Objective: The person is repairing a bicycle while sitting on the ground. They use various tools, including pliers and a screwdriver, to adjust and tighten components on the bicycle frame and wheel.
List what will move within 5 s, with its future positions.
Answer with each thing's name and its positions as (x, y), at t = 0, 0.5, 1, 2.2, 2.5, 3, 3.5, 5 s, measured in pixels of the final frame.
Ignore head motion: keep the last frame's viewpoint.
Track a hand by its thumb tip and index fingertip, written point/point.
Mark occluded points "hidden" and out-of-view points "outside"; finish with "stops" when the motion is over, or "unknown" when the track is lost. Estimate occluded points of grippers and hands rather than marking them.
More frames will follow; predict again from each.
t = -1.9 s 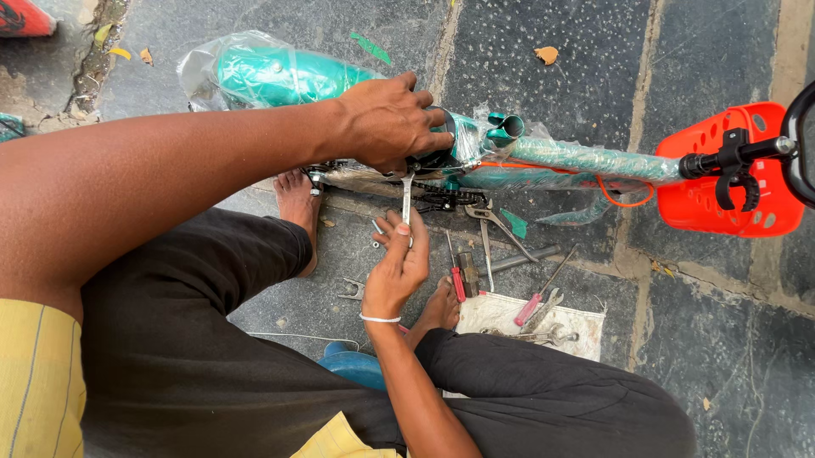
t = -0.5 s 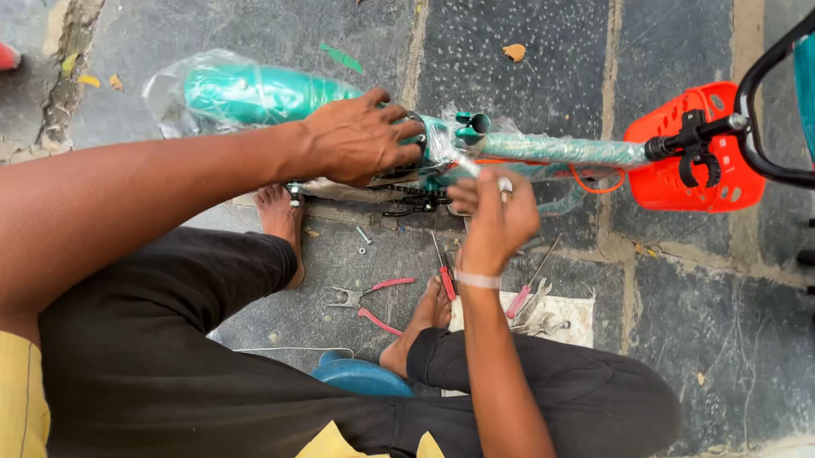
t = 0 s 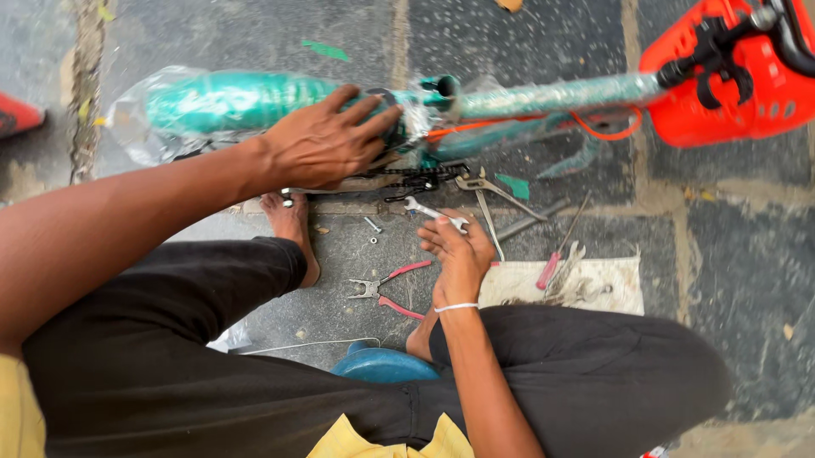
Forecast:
small silver wrench: (436, 214) (436, 245) (404, 138) (411, 140) hidden hidden hidden hidden
black brake caliper: (385, 122) (386, 120) (367, 114) (369, 108) (378, 108) (375, 109) stops
left hand: (359, 153)/(360, 136) (369, 157)/(396, 146) (389, 155)/(389, 130) (384, 159)/(395, 150) (386, 169)/(397, 148) (386, 172)/(397, 150) (384, 171)/(397, 153) (382, 164)/(392, 151)
right hand: (445, 220)/(444, 215) (456, 209)/(443, 214) (405, 146)/(408, 134) (413, 150)/(410, 140) (406, 141)/(418, 146) (403, 129)/(428, 150) (407, 134)/(428, 157) (403, 138)/(420, 146)

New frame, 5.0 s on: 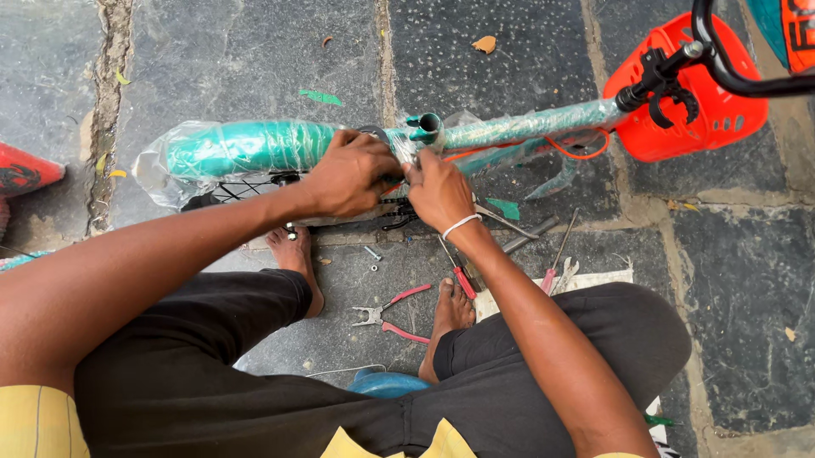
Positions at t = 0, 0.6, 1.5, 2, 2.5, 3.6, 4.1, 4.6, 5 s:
black brake caliper: (379, 144) (375, 138) (392, 149) (387, 151) (389, 148) (370, 144) (367, 123) (369, 152) (361, 146)
piece of clear plastic wrap: (401, 145) (401, 145) (401, 145) (401, 145) (401, 145) (401, 145) (401, 145) (401, 145) (416, 58)
left hand: (388, 188)/(396, 176) (372, 170)/(373, 122) (387, 175)/(389, 129) (388, 175)/(388, 128) (388, 175)/(391, 129) (381, 175)/(387, 115) (369, 162)/(377, 108) (364, 183)/(368, 124) (358, 172)/(353, 116)
right hand: (406, 163)/(422, 169) (402, 254)/(406, 249) (405, 165)/(401, 157) (411, 159)/(398, 157) (412, 154)/(406, 157) (402, 157)/(400, 164) (462, 269)/(450, 282) (429, 181)/(442, 178) (450, 53)/(457, 57)

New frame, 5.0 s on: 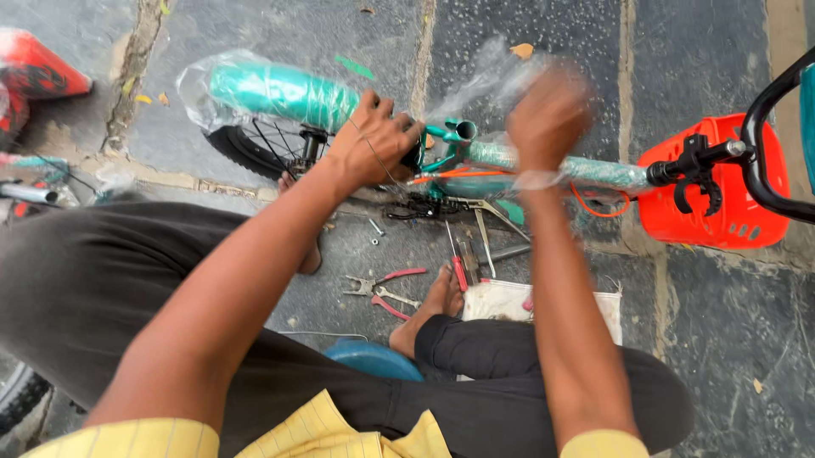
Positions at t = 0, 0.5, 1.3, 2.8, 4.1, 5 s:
black brake caliper: (413, 150) (417, 150) (423, 150) (432, 154) stops
left hand: (403, 174)/(412, 119) (408, 175)/(400, 128) (430, 171)/(426, 133) (428, 176)/(440, 134) (424, 176)/(437, 132) (426, 180)/(443, 146)
right hand: (529, 80)/(533, 86) (540, 101)/(540, 33) (420, 170)/(417, 157) (432, 176)/(438, 157) (429, 167)/(430, 150) (432, 177)/(428, 166)

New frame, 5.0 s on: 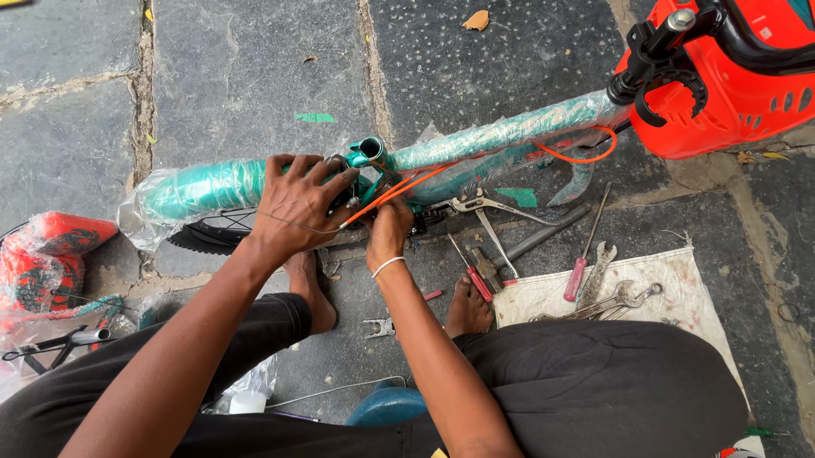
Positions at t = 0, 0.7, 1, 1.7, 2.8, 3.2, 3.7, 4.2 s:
black brake caliper: (343, 186) (338, 190) (285, 173) (257, 345) (339, 365) (333, 356) stops
left hand: (350, 208)/(354, 169) (338, 193)/(332, 179) (292, 175)/(289, 164) (243, 316)/(244, 294) (315, 337)/(325, 328) (318, 340)/(319, 322) (310, 339)/(322, 329) (307, 341)/(320, 332)
right hand: (380, 197)/(371, 189) (435, 207)/(429, 208) (453, 203)/(447, 202) (372, 284)/(367, 267) (342, 338)/(343, 328) (357, 327)/(352, 319) (342, 342)/(340, 331) (338, 343)/(349, 354)

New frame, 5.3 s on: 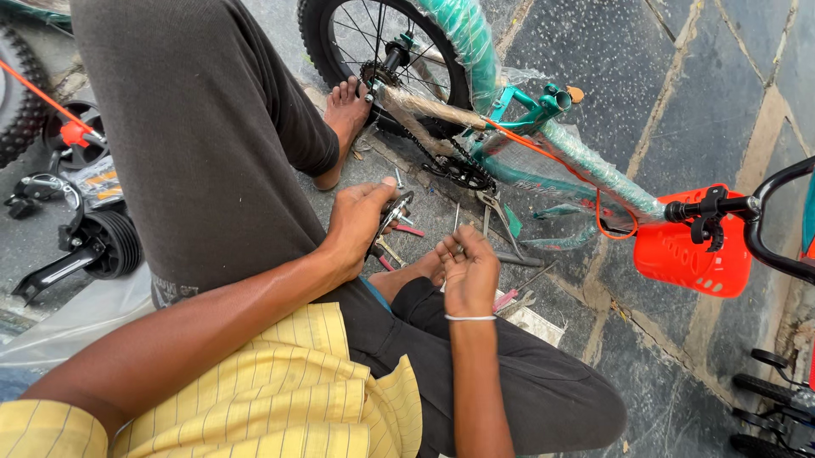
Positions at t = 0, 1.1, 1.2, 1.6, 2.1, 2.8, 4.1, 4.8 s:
black brake caliper: (390, 219) (400, 232) (399, 231) (407, 221) (428, 227) (449, 231) (403, 191) (402, 191)
red-handled screwdriver: (456, 226) (456, 226) (456, 226) (456, 226) (456, 226) hidden (452, 263) (426, 256)
left hand: (390, 184)/(401, 202) (393, 193)/(407, 211) (395, 194)/(408, 213) (395, 183)/(405, 193) (407, 184)/(394, 168) (437, 188)/(455, 217) (381, 164)/(391, 196) (379, 165)/(385, 198)
right hand: (466, 235)/(450, 229) (419, 229)/(418, 237) (425, 225)/(418, 241) (420, 240)/(425, 221) (432, 239)/(426, 232) (498, 229)/(450, 216) (441, 279)/(437, 265) (424, 283)/(429, 262)

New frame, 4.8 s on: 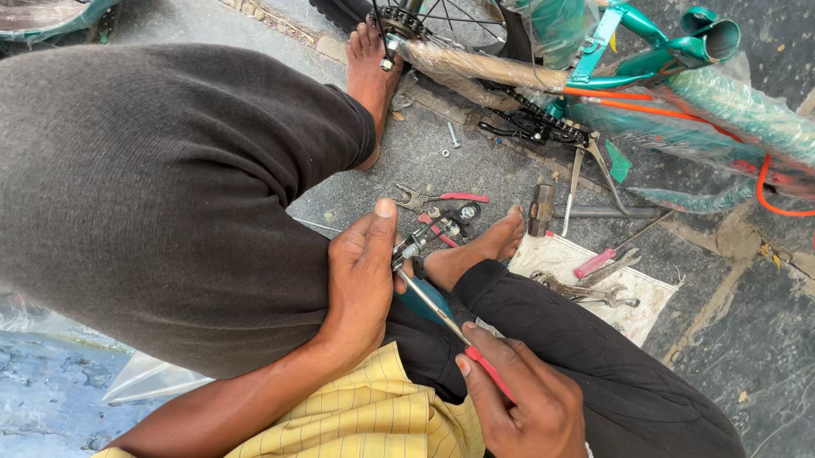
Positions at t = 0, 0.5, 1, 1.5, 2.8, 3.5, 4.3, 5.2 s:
black brake caliper: (423, 239) (420, 242) (421, 239) (425, 247) (448, 208) (374, 179) (477, 214) (504, 212)
red-handled screwdriver: (466, 343) (459, 345) (458, 350) (445, 347) (586, 228) (699, 280) stops
left hand: (382, 207)/(401, 250) (383, 210)/(404, 249) (378, 209)/(398, 248) (380, 215)/(391, 251) (455, 173)/(424, 190) (370, 146)/(365, 164) (526, 57)/(559, 19) (520, 139)/(499, 137)
right hand: (467, 362)/(472, 327) (467, 360)/(474, 334) (458, 381)/(476, 347) (446, 388)/(455, 356) (547, 217)/(554, 212) (465, 216)/(467, 200) (596, 140)/(610, 116) (532, 138)/(537, 118)

